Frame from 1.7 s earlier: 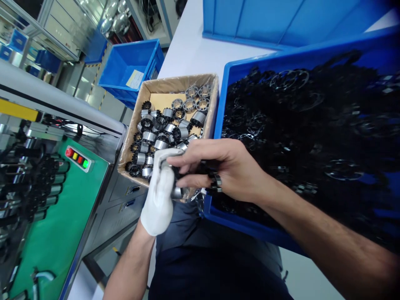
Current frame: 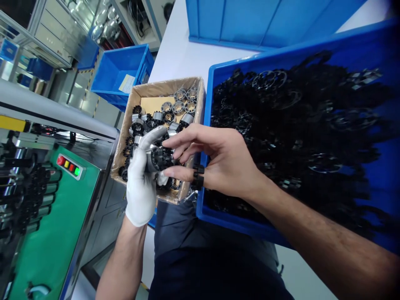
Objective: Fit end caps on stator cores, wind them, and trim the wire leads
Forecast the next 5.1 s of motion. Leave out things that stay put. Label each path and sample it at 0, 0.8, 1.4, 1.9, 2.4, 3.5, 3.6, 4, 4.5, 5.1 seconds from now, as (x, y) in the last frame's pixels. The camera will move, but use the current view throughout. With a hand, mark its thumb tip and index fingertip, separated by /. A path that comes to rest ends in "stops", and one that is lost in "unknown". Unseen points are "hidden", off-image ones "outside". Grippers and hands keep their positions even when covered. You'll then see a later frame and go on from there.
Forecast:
silver stator core: (154, 160) (136, 161) (146, 157) (155, 159) hidden hidden hidden hidden hidden hidden
black plastic end cap: (198, 177) (197, 151) (170, 159) (163, 158) (162, 162) hidden hidden hidden hidden hidden
black plastic end cap: (164, 158) (132, 167) hidden hidden hidden hidden hidden hidden hidden hidden
silver stator core: hidden hidden hidden hidden hidden hidden hidden hidden (160, 89) (141, 153)
silver stator core: hidden hidden hidden hidden hidden hidden hidden hidden (170, 88) (145, 174)
left hand: (138, 141)/(164, 129) (119, 136)/(141, 157) (134, 140)/(150, 146) (146, 157)/(151, 141) unknown
right hand: (163, 176)/(162, 152) (176, 144)/(167, 144) (166, 182)/(172, 155) (163, 179)/(156, 152) (165, 182)/(155, 158) (227, 135)/(219, 123) (229, 134)/(220, 124) (230, 134)/(219, 130) (233, 136)/(224, 135) (229, 131)/(222, 122)

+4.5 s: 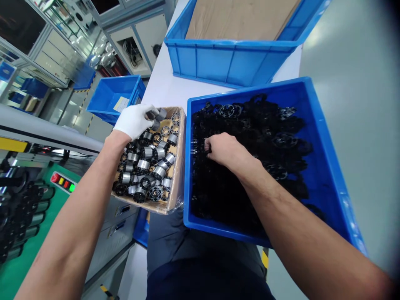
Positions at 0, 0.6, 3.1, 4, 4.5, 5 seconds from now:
silver stator core: (152, 116) (135, 170) hidden (147, 176) (150, 176) hidden
silver stator core: (160, 115) (139, 187) hidden (149, 191) (154, 192) (148, 166)
black plastic end cap: hidden hidden (172, 153) (172, 152) (175, 154) (180, 139)
left hand: (152, 122)/(157, 116) (124, 158)/(141, 165) unknown
right hand: (212, 152)/(206, 152) (209, 149)/(203, 141) (157, 170)/(154, 163) (155, 173)/(152, 168) (158, 169)/(156, 169) (169, 150)/(160, 158)

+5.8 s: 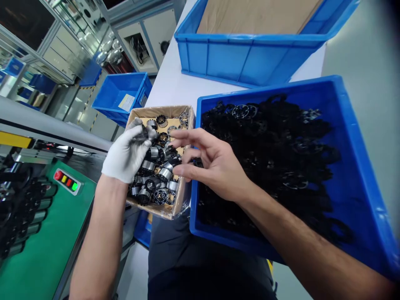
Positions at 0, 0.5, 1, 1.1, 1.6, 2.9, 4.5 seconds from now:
silver stator core: (145, 133) (152, 172) (154, 173) (154, 174) (156, 181) (156, 173) hidden
black plastic end cap: (173, 159) (161, 171) (163, 172) (163, 173) (165, 181) hidden hidden
black plastic end cap: (196, 164) (190, 172) (191, 172) (191, 173) (189, 177) (164, 173) hidden
left hand: (147, 126)/(140, 124) (137, 156)/(160, 151) (141, 160)/(164, 151) (138, 161)/(164, 152) (148, 165)/(165, 156) (146, 166)/(158, 153) unknown
right hand: (168, 176)/(169, 142) (160, 191)/(159, 165) (161, 190)/(158, 171) (162, 191)/(158, 172) (160, 199)/(158, 178) (163, 188)/(155, 172) (204, 159)/(200, 143)

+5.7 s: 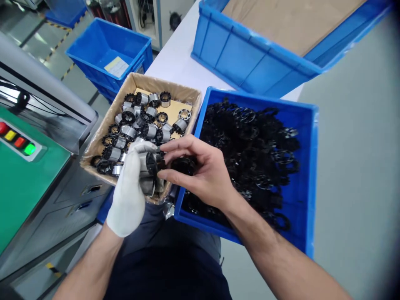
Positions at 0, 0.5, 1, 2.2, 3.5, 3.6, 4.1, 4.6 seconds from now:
silver stator core: (145, 162) (147, 161) (147, 164) (139, 155) (137, 106) (140, 101) hidden hidden
silver stator core: (148, 185) (148, 184) (150, 186) (145, 186) hidden hidden (125, 112) (158, 148)
black plastic end cap: (184, 165) (183, 166) (183, 169) (168, 158) hidden hidden hidden hidden
black plastic end cap: hidden hidden hidden (198, 157) hidden hidden hidden (183, 150)
left hand: (132, 146)/(155, 146) (144, 140)/(158, 144) (143, 142)/(162, 142) (117, 132)/(146, 138) (148, 106)/(137, 106) (155, 103)/(141, 100) (113, 99)/(116, 95) (143, 118)/(168, 137)
right hand: (154, 179)/(160, 153) (155, 179)/(156, 158) (154, 182)/(154, 171) (160, 177)/(164, 147) (197, 160)/(201, 150) (198, 160)/(199, 153) (210, 137)/(209, 133) (181, 146)/(179, 139)

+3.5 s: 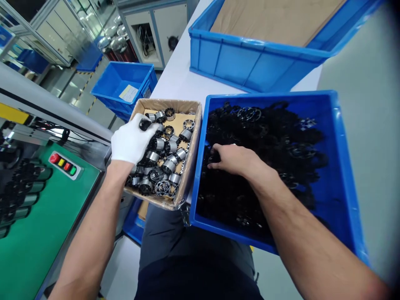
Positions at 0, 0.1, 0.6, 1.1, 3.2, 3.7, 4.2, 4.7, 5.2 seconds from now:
silver stator core: hidden hidden (137, 134) (165, 159) (166, 162) (171, 162) (170, 163) hidden hidden
black plastic end cap: hidden hidden hidden (208, 153) (185, 161) (181, 161) (179, 162) hidden hidden
left hand: (155, 125)/(147, 126) (160, 121)/(149, 120) (128, 126)/(129, 123) (149, 139)/(173, 149) (156, 148)/(170, 151) (167, 150)/(178, 145) (166, 147)/(179, 145) (162, 124)/(164, 126) (179, 123)/(190, 115)
right hand: (210, 165)/(212, 155) (210, 165)/(211, 157) (216, 141)/(215, 138) (182, 156)/(180, 150) (182, 158)/(182, 154) (183, 155)/(178, 158) (182, 156)/(177, 159) (212, 139)/(205, 137) (209, 167)/(204, 159)

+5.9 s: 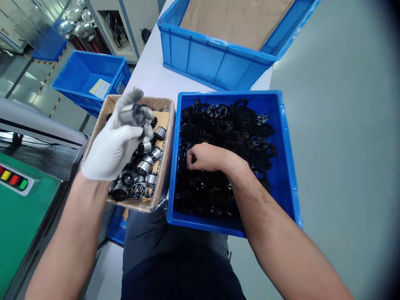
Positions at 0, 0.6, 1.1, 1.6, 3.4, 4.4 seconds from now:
silver stator core: (132, 115) (121, 221) (130, 255) outside outside outside
left hand: (146, 131)/(144, 97) (136, 222)/(135, 217) outside/(129, 275) outside/(113, 299) outside outside
right hand: (191, 167)/(189, 168) (174, 149)/(169, 144) outside outside outside outside

